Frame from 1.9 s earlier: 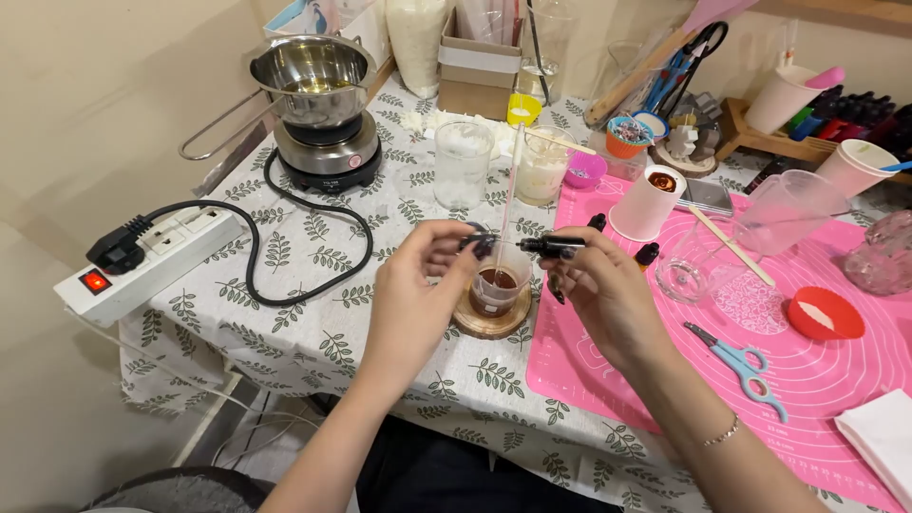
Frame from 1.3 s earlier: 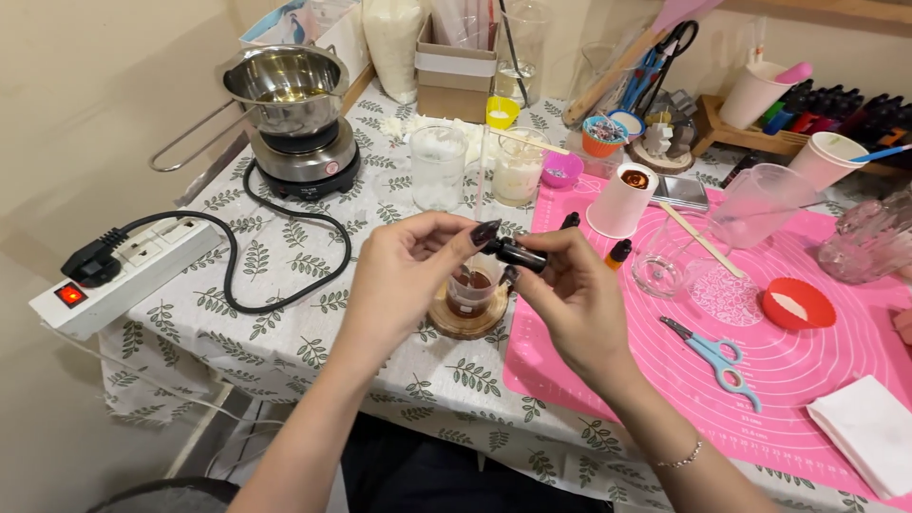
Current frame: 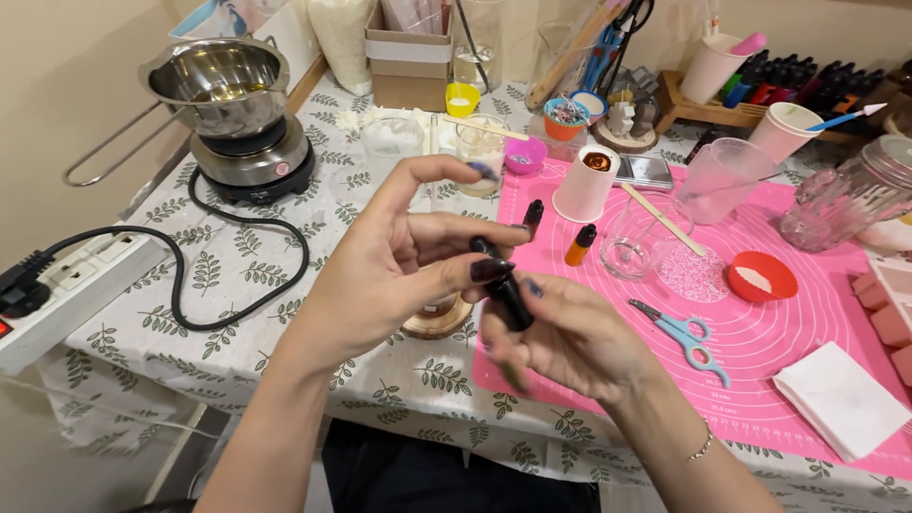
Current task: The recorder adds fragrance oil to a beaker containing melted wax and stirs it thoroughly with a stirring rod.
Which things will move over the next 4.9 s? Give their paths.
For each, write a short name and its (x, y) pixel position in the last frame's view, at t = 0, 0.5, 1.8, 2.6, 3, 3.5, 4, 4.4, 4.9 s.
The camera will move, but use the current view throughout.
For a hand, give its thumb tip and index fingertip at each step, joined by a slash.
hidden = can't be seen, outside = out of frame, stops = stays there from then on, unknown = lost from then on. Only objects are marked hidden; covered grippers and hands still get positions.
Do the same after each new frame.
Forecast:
small black dropper bottle: (510, 304) (542, 247) hidden hidden hidden hidden hidden hidden hidden
black bottle cap: (487, 256) (548, 228) stops
small glass beaker of dark wax: (437, 305) (437, 305) (416, 274) (417, 271) (420, 271) (418, 266) (419, 257) (429, 263) (429, 263)
glass stirring rod with white handle: (432, 200) (432, 200) (437, 244) (443, 245) (443, 249) (434, 233) (439, 204) (444, 206) (432, 210)
left hand: (478, 266)/(475, 182) (384, 256)/(346, 208) (456, 315)/(406, 242) (458, 307)/(407, 243) (460, 309)/(410, 242) (451, 306)/(408, 237) (443, 287)/(414, 226) (447, 290)/(429, 240) (444, 290)/(428, 240)
right hand: (535, 287)/(490, 297) (539, 252)/(550, 229) (461, 266)/(459, 259) (467, 265)/(462, 254) (467, 264)/(463, 257) (453, 246)/(450, 239) (445, 204)/(446, 205) (442, 205)/(447, 208) (428, 209)/(434, 208)

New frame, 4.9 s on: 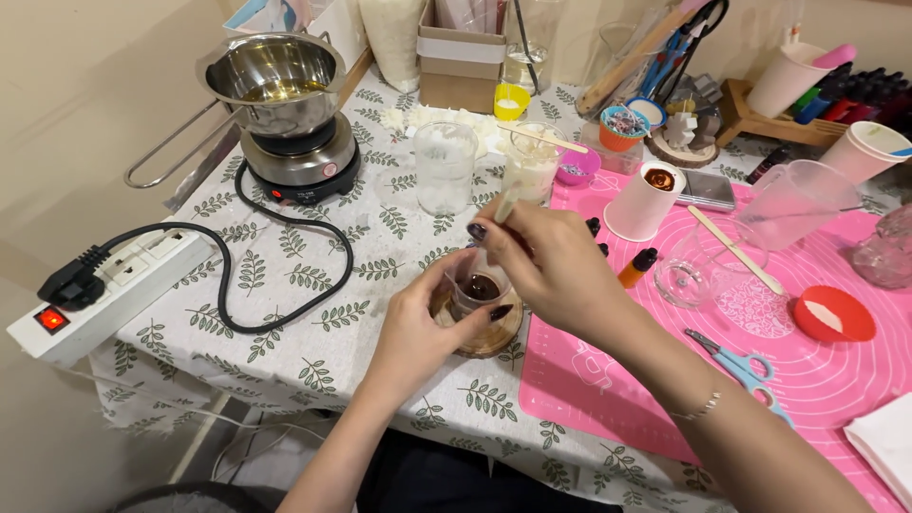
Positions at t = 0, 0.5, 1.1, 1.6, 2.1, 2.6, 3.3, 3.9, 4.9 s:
small glass beaker of dark wax: (479, 286) (479, 288) (478, 289) (481, 289) (479, 291) (479, 294) (483, 304) (482, 305) (488, 355)
glass stirring rod with white handle: (493, 235) (483, 241) (491, 238) (492, 237) (518, 252) (536, 283) (549, 242) (541, 212) (548, 142)
left hand: (488, 312)/(472, 256) (489, 312)/(469, 261) (491, 318)/(471, 261) (490, 316)/(471, 261) (492, 326)/(473, 262) (490, 328)/(469, 261) (485, 342)/(487, 269) (475, 314)/(498, 257) (440, 335)/(541, 275)
right hand: (483, 229)/(488, 228) (482, 227)/(486, 228) (484, 225)/(490, 227) (491, 222)/(493, 226) (518, 243)/(516, 245) (540, 270)/(544, 272) (541, 228)/(543, 228) (539, 179)/(537, 193) (561, 13)/(545, 102)

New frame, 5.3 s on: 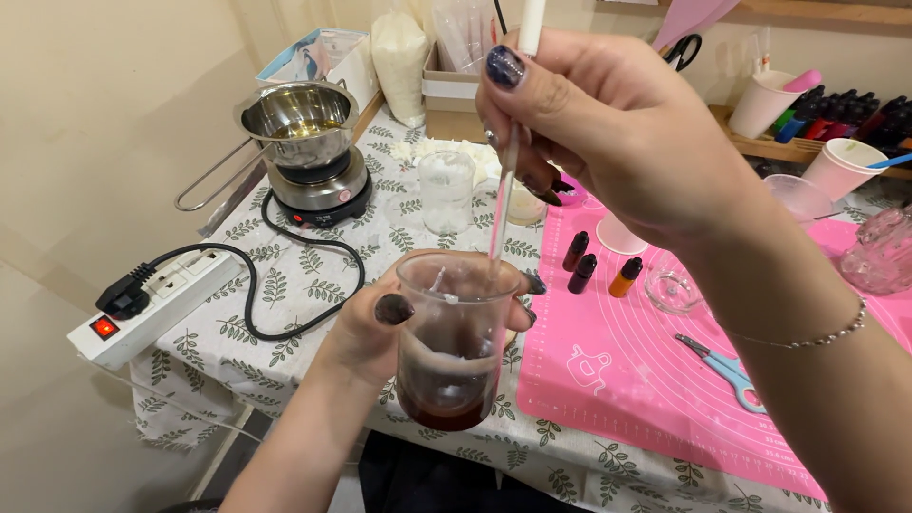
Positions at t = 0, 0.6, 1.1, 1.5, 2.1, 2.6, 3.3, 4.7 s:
small glass beaker of dark wax: (453, 342) (457, 350) (463, 357) (465, 359) (476, 352) (476, 337) (483, 330) (481, 345)
glass stirring rod with white handle: (509, 168) (523, 179) (512, 194) (520, 184) (523, 184) (536, 169) (558, 150) (519, 189)
left hand: (392, 305)/(516, 282) (400, 314)/(518, 291) (405, 326)/(525, 298) (405, 335)/(529, 297) (442, 368)/(525, 281) (437, 327)/(519, 264) (447, 314)/(514, 259) (444, 348)/(524, 274)
right hand: (514, 71)/(505, 140) (558, 10)/(553, 65) (541, 27)/(539, 70) (541, 10)/(543, 56) (551, 7)/(549, 50) (579, 18)/(583, 72) outside/(618, 37) (508, 64)/(515, 121)

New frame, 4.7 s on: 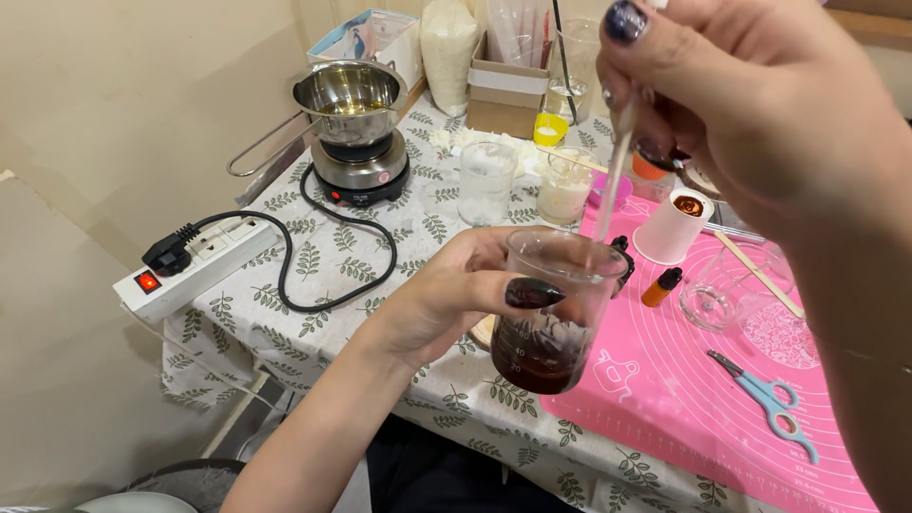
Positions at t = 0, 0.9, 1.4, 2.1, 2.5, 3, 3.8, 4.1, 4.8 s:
small glass beaker of dark wax: (553, 311) (538, 305) (533, 317) (534, 316) (523, 292) (516, 281) (519, 288) stops
glass stirring rod with white handle: (618, 157) (645, 327) (650, 324) (592, 293) (554, 249) (549, 242) stops
left hand: (529, 304)/(594, 250) (547, 344)/(539, 266) (547, 349)/(525, 285) (545, 349)/(522, 284) (525, 318)/(519, 262) (520, 311)/(515, 256) (520, 318)/(504, 259) (522, 318)/(505, 263) (522, 318)/(509, 265)
right hand: (632, 26)/(626, 87) (666, 344)/(649, 330) (686, 323)/(657, 323) (599, 298)/(600, 292) (559, 250)/(552, 243) (549, 245)/(542, 241) (542, 238)/(542, 239) (550, 235)/(548, 235) (543, 237)/(542, 234)

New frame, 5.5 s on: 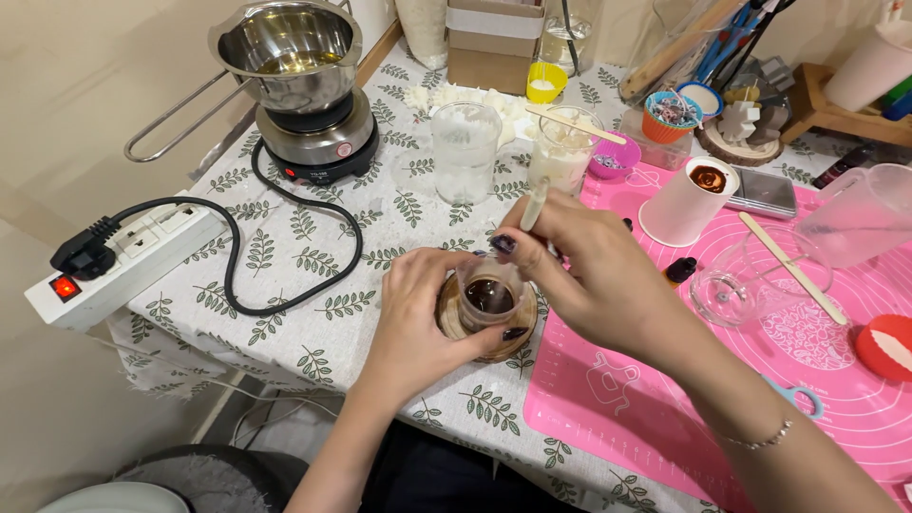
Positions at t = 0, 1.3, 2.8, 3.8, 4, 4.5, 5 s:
small glass beaker of dark wax: (489, 292) (508, 286) (524, 442) (506, 311) (502, 319) (494, 314) (497, 309)
glass stirring rod with white handle: (514, 242) (582, 116) (679, 127) (576, 219) (592, 268) (592, 308) (600, 285)
left hand: (497, 337)/(471, 264) (511, 287)/(510, 242) (556, 457)/(515, 307) (524, 358)/(487, 263) (521, 376)/(498, 281) (508, 354)/(489, 280) (517, 347)/(488, 277)
right hand: (514, 241)/(513, 236) (608, 35)/(586, 92) unknown

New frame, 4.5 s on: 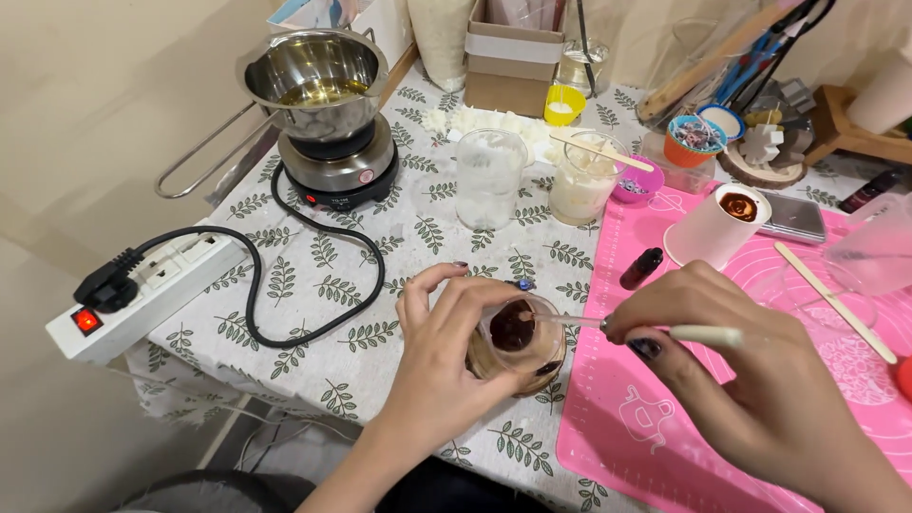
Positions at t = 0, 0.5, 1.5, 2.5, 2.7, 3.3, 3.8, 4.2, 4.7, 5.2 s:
small glass beaker of dark wax: (519, 331) (520, 326) (525, 332) (539, 334) (538, 335) (539, 334) (532, 329) (530, 323) (528, 316) (528, 316)
glass stirring rod with white handle: (620, 326) (625, 302) (666, 340) (649, 357) (654, 367) (640, 356) (628, 366) (616, 298) (576, 247) (552, 262)
left hand: (533, 371)/(514, 298) (540, 363)/(512, 294) (547, 368)/(511, 297) (564, 361)/(527, 306) (565, 362)/(525, 305) (569, 361)/(525, 302) (563, 358)/(516, 299) (563, 353)/(518, 292) (563, 363)/(492, 257) (560, 239)/(557, 204)
right hand: (648, 347)/(632, 335) (658, 317)/(633, 300) (723, 364)/(695, 352) (681, 369)/(676, 360) (686, 391)/(676, 371) (666, 381)/(646, 358) (656, 391)/(637, 369) (644, 318)/(629, 299) (588, 235)/(580, 229) (559, 262)/(556, 246)

